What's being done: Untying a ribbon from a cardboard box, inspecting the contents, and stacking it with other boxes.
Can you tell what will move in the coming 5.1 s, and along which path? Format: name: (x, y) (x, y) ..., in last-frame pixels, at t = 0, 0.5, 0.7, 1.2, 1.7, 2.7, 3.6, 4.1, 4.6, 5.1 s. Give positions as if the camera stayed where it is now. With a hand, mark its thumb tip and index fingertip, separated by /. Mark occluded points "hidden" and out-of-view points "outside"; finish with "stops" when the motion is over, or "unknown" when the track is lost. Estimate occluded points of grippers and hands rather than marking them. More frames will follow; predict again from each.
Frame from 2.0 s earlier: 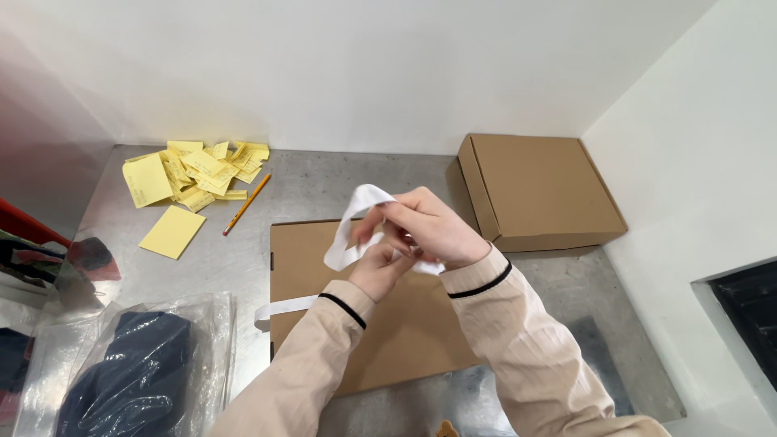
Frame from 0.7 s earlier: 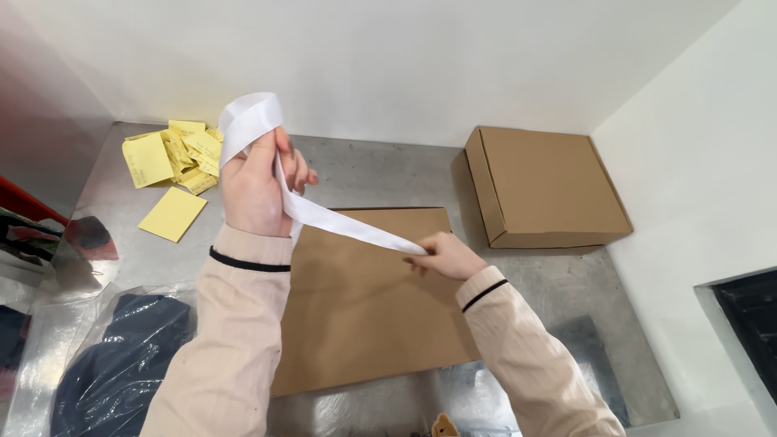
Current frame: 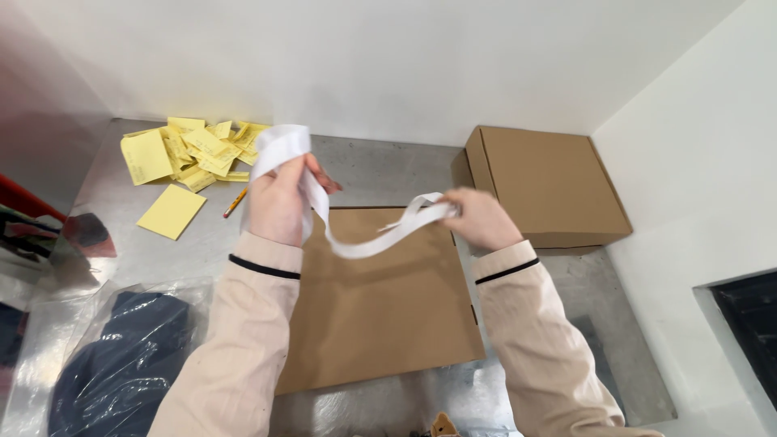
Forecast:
white ribbon: (303, 182) (375, 189) (352, 202) (399, 223) (448, 214) (437, 218) (481, 232) (483, 174) (487, 174) (423, 181)
left hand: (305, 152)/(317, 169) (391, 208)/(406, 208) (375, 235)/(380, 206) (295, 277)/(297, 296) (251, 278)/(250, 295) (146, 178)/(141, 209) (373, 245)/(357, 227) (481, 235)/(471, 223) (417, 208)/(398, 236) (415, 170)/(395, 195)
right hand: (441, 221)/(437, 205) (339, 268)/(335, 229) (346, 240)/(341, 270) (441, 175)/(440, 232) (531, 168)/(519, 210) (520, 207)/(529, 218) (527, 160)/(492, 175) (489, 134)/(436, 155) (545, 126)/(512, 125) (480, 202)/(469, 224)

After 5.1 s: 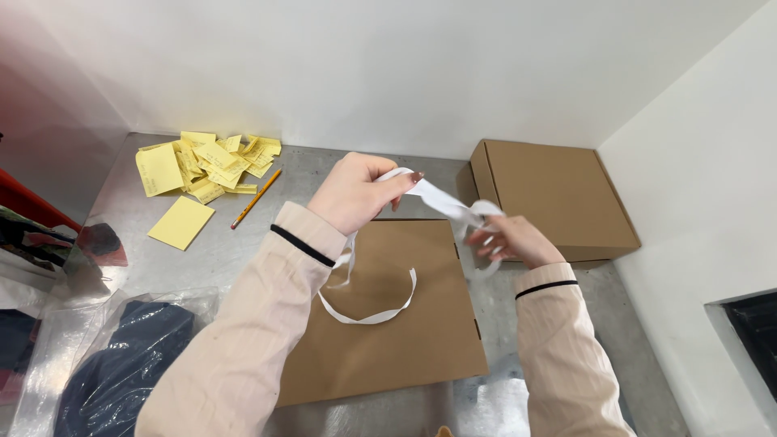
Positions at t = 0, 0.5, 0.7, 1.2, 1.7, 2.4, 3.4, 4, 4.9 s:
white ribbon: (425, 194) (420, 220) (404, 200) (437, 203) (385, 199) (425, 253) (395, 262) (402, 283) (398, 297)
left hand: (415, 184)/(395, 208) (436, 184)/(427, 194) (416, 168)/(407, 180) (469, 158)/(457, 177) (250, 146)/(257, 160) (471, 279)/(463, 217) (405, 258)/(399, 268) (412, 262)/(405, 264) (395, 260)/(391, 258)
right hand: (482, 215)/(471, 237) (434, 264)/(427, 184) (451, 257)/(453, 211) (371, 263)/(361, 211) (436, 229)/(451, 244) (394, 235)/(415, 245) (443, 270)/(452, 223) (379, 294)/(375, 264) (379, 298)/(377, 288)

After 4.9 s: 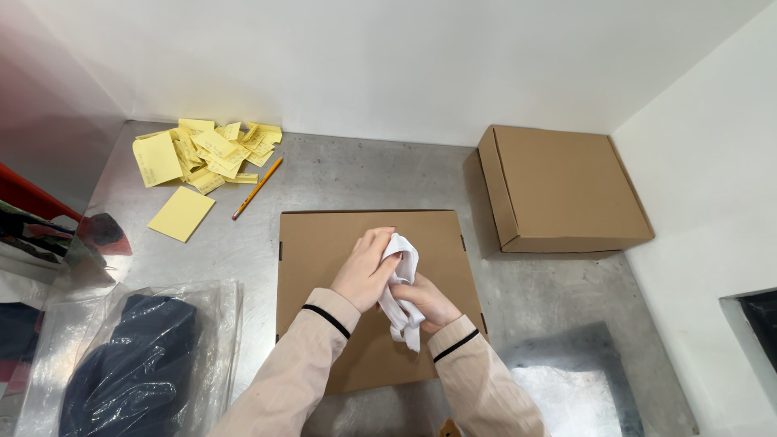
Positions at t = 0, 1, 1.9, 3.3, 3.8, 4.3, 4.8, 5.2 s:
white ribbon: (402, 291) (321, 265) (209, 185) (204, 210) stops
brown cardboard mailer box: (376, 299) (376, 299) (376, 299) (376, 299) (376, 301) (383, 256) (405, 234) (396, 282)
left hand: (399, 254)/(395, 251) (336, 243)/(347, 247) (204, 203)/(196, 181) (294, 261)/(266, 254) (309, 268)/(281, 273) (272, 223)/(262, 219) (237, 240)/(251, 211) (259, 280)/(264, 248)
right hand: (383, 292)/(381, 281) (335, 283)/(328, 272) (340, 229)/(334, 232) (443, 228)/(463, 216) (430, 254)/(452, 255) (493, 212)/(498, 222) (560, 230)/(527, 213) (548, 263)/(528, 245)

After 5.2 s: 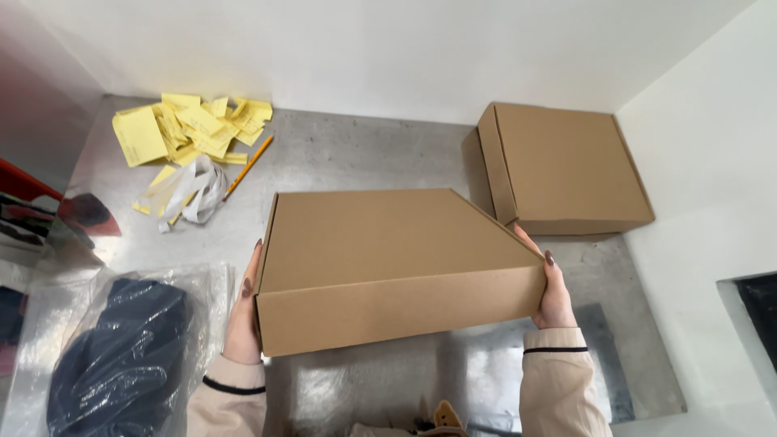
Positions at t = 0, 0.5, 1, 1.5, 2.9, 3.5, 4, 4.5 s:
brown cardboard mailer box: (391, 267) (383, 239) (382, 240) (381, 237) (379, 251) (377, 244) (395, 194) (391, 164)
left hand: (245, 267)/(251, 232) (286, 264)/(282, 243) (309, 305)/(283, 291) (295, 299)/(280, 293) (277, 257)/(272, 267) (305, 123)/(243, 78) (322, 60)/outside (323, 97)/(273, 62)
right hand: (548, 248)/(527, 229) (473, 278)/(484, 259) (472, 294)/(479, 295) (476, 291)/(481, 293) (593, 248)/(531, 248) (576, 135)/(576, 134) (531, 50)/(621, 17) (481, 82)/(529, 45)

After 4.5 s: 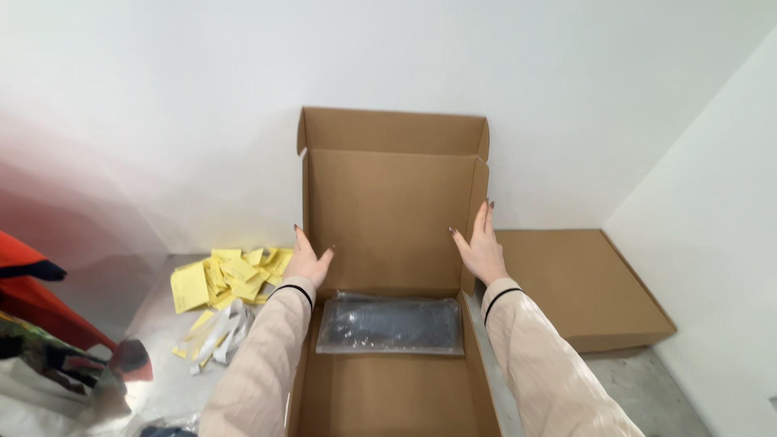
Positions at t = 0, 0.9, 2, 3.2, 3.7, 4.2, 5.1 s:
brown cardboard mailer box: (391, 297) (391, 335) stops
folded gray garment in clear bag: (390, 325) (389, 321) (392, 322) outside outside outside outside
left hand: (333, 249)/(297, 227) (339, 346)/(315, 344) (357, 323)/(339, 332) outside outside outside (351, 340)/(319, 298)
right hand: (453, 230)/(485, 201) (436, 348)/(462, 336) (431, 316)/(449, 330) outside/(207, 383) outside/(222, 406) outside/(193, 423) (432, 315)/(458, 279)

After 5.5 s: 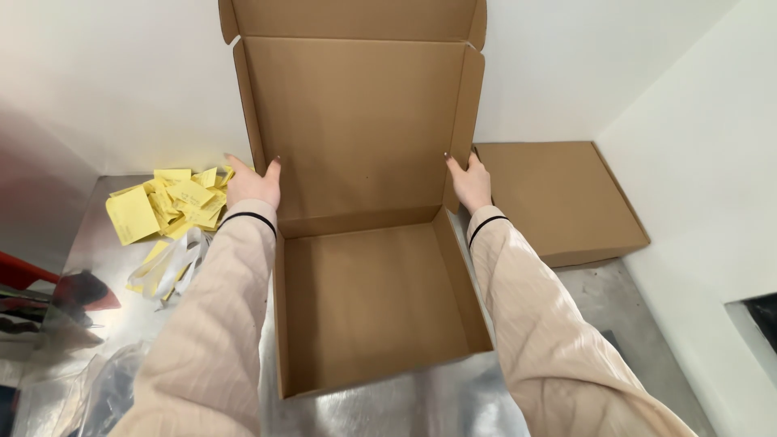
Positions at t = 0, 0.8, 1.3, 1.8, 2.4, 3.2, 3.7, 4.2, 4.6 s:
brown cardboard mailer box: (368, 249) (374, 260) (382, 321) (373, 314) (387, 288) (372, 225) (368, 219) (370, 225) (380, 266)
left hand: (280, 161)/(227, 156) (271, 235)/(263, 243) (280, 418)/(222, 378) outside/(300, 403) (231, 342)/(242, 296) (221, 201)/(220, 206) (222, 196)/(217, 195) (252, 226)/(220, 188) (277, 310)/(227, 261)
right hand: (442, 156)/(457, 152) (468, 204)/(467, 224) (506, 338)/(524, 305) (506, 392)/(484, 359) (558, 300)/(525, 272) (538, 206)/(514, 198) (538, 197)/(514, 194) (505, 226)/(498, 191) (492, 291)/(534, 240)

